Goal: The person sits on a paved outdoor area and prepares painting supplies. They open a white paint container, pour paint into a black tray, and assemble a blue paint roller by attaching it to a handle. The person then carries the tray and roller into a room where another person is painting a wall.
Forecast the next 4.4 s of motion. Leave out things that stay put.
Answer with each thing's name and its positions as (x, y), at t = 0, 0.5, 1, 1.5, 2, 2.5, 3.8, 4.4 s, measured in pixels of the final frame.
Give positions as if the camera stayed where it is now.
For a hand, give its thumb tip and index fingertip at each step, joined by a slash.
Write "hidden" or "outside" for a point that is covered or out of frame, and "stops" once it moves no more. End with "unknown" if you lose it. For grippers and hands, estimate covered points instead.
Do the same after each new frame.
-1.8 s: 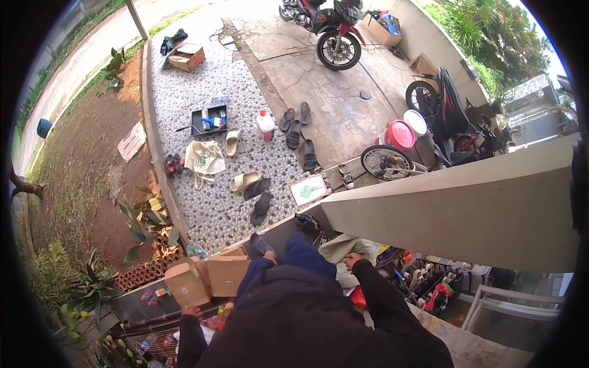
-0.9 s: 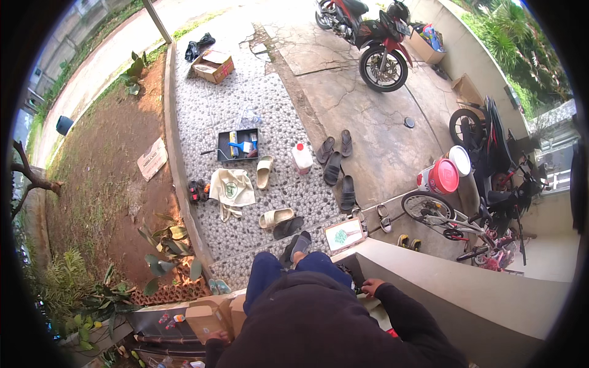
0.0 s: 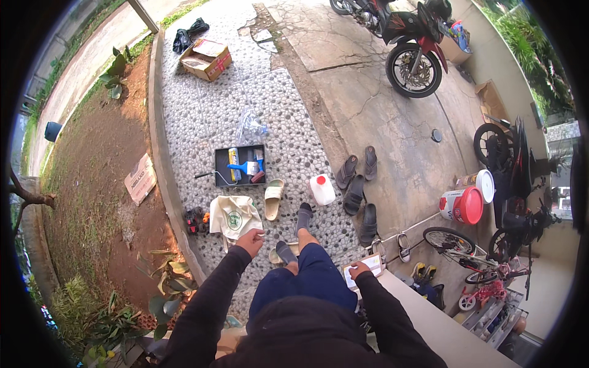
white jug with red cap: (322, 190) (319, 189) (324, 194) (323, 194) (319, 183) (288, 161) stops
paint roller in yellow wrapper: (235, 164) (235, 164) (235, 164) (233, 170) (220, 182) (220, 209) (220, 200) (220, 200)
wide blue paintbrush: (247, 167) (247, 167) (247, 167) (249, 176) (233, 182) (232, 210) (227, 210) (227, 210)
narrow blue paintbrush with sandpaper roll: (259, 162) (259, 162) (259, 162) (259, 162) (259, 162) (259, 162) (266, 162) (226, 165)
left hand: (260, 244)/(263, 233) (257, 227)/(257, 223) (238, 186)/(235, 176) (240, 177)/(228, 172) (225, 188)/(217, 184) (222, 220)/(214, 216) (271, 171)/(266, 171) (227, 175)/(223, 174)
right hand: (348, 269)/(351, 266) (318, 200)/(322, 194) (326, 197)/(335, 186) (327, 199)/(334, 186) (321, 185)/(326, 171) (289, 159)/(287, 144) stops

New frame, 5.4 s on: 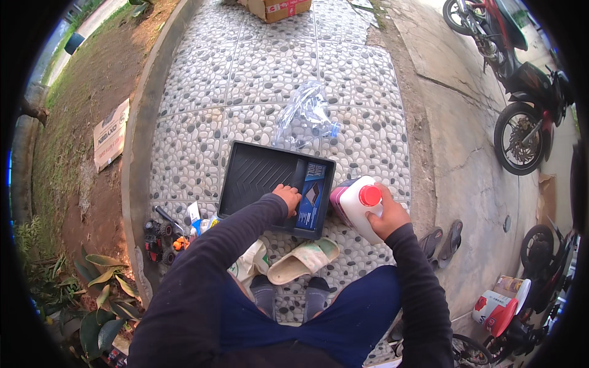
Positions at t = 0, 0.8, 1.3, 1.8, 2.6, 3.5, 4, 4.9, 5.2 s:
white jug with red cap: (359, 207) (361, 206) (361, 207) (362, 206) (362, 210) (364, 223) stops
black paint tray: (276, 189) (276, 189) (276, 189) (276, 189) (276, 189) (151, 153) (143, 188) (147, 168) (203, 152)
blue paper label: (311, 195) (314, 185) (306, 191) (285, 180) (169, 225) stops
left hand: (293, 213)/(295, 198) (317, 196)/(312, 172) (297, 195)/(292, 190) (268, 171)/(266, 167) (202, 202)/(187, 188) (146, 211)/(141, 199) (141, 272)/(128, 250) (153, 245)/(137, 232) (178, 188)/(187, 187)
right hand: (371, 214)/(380, 185) (372, 217)/(381, 187) (373, 216)/(382, 185) (373, 214)/(382, 184) (377, 213)/(385, 182) (216, 219)/(229, 175) (203, 216)/(211, 176) (257, 221)/(272, 189) (286, 211)/(295, 182)

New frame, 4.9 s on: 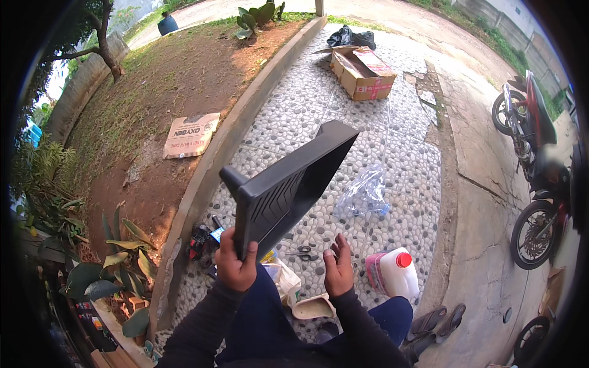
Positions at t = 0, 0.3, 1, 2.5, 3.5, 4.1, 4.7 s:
black paint tray: (287, 189) (293, 192) (325, 236) (335, 229) (338, 228) (330, 253) (348, 245)
black scissors: (300, 253) (300, 253) hidden (245, 213) hidden hidden hidden
left hand: (251, 242)/(238, 228) (260, 209)/(262, 212) (321, 268)/(318, 270) (240, 217)/(237, 218) (310, 257)/(318, 252) (323, 301)/(325, 294) (354, 272)/(355, 257)
right hand: (325, 254)/(340, 236) (350, 252)/(361, 234) (405, 281)/(415, 273) (412, 280)/(419, 274) (401, 280)/(411, 275) (402, 281)/(411, 275) (407, 269)/(415, 266)

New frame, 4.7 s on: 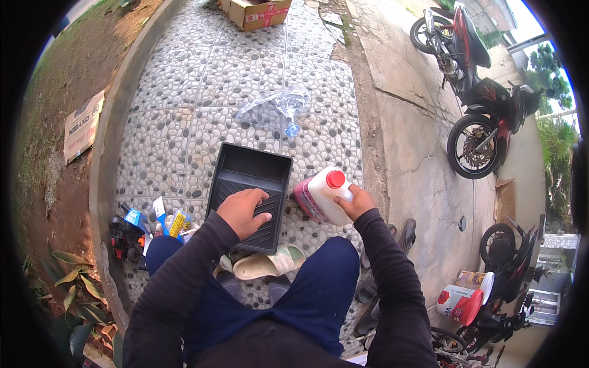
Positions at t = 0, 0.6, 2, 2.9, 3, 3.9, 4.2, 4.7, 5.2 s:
white jug with red cap: (324, 196) (338, 186) (325, 210) (320, 192) (321, 192) (323, 187) stops
left hand: (269, 215)/(266, 197) (267, 207)/(262, 189) (306, 223)/(321, 190) (302, 187)/(313, 159) (310, 180)/(323, 153) (288, 217)/(301, 192) stops
right hand: (336, 196)/(344, 190) (363, 178)/(370, 175) (355, 201)/(353, 192) (344, 180)/(349, 173) (345, 178)/(350, 172) (348, 166)/(352, 161) stops

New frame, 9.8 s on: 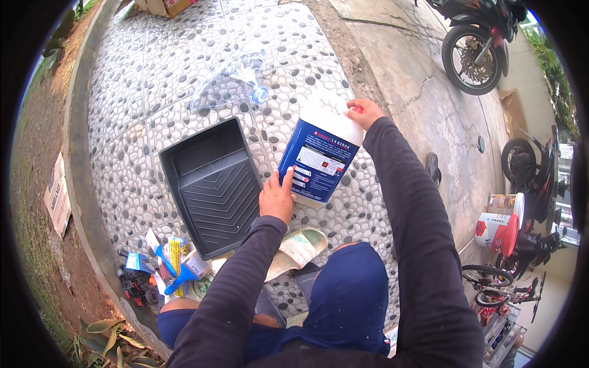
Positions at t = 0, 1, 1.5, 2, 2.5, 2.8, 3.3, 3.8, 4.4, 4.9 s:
white jug with red cap: (320, 149) (321, 150) (321, 151) (311, 162) (318, 183) (318, 183) (314, 188) stops
left hand: (292, 197)/(290, 169) (292, 197)/(290, 169) (293, 197)/(290, 169) (292, 194)/(258, 160) (323, 208)/(308, 198) (334, 213)/(331, 183) (325, 218)/(330, 184) (325, 220)/(326, 191) (330, 220)/(328, 194) (329, 217)/(328, 191)
right hand: (345, 114)/(347, 107) (346, 114)/(347, 107) (346, 115)/(348, 106) (331, 141)/(332, 123) (335, 177)/(345, 154) (335, 162)/(353, 158) (339, 182)/(347, 167) (335, 175)/(352, 169) (335, 167)/(352, 168) (337, 181)/(349, 160)

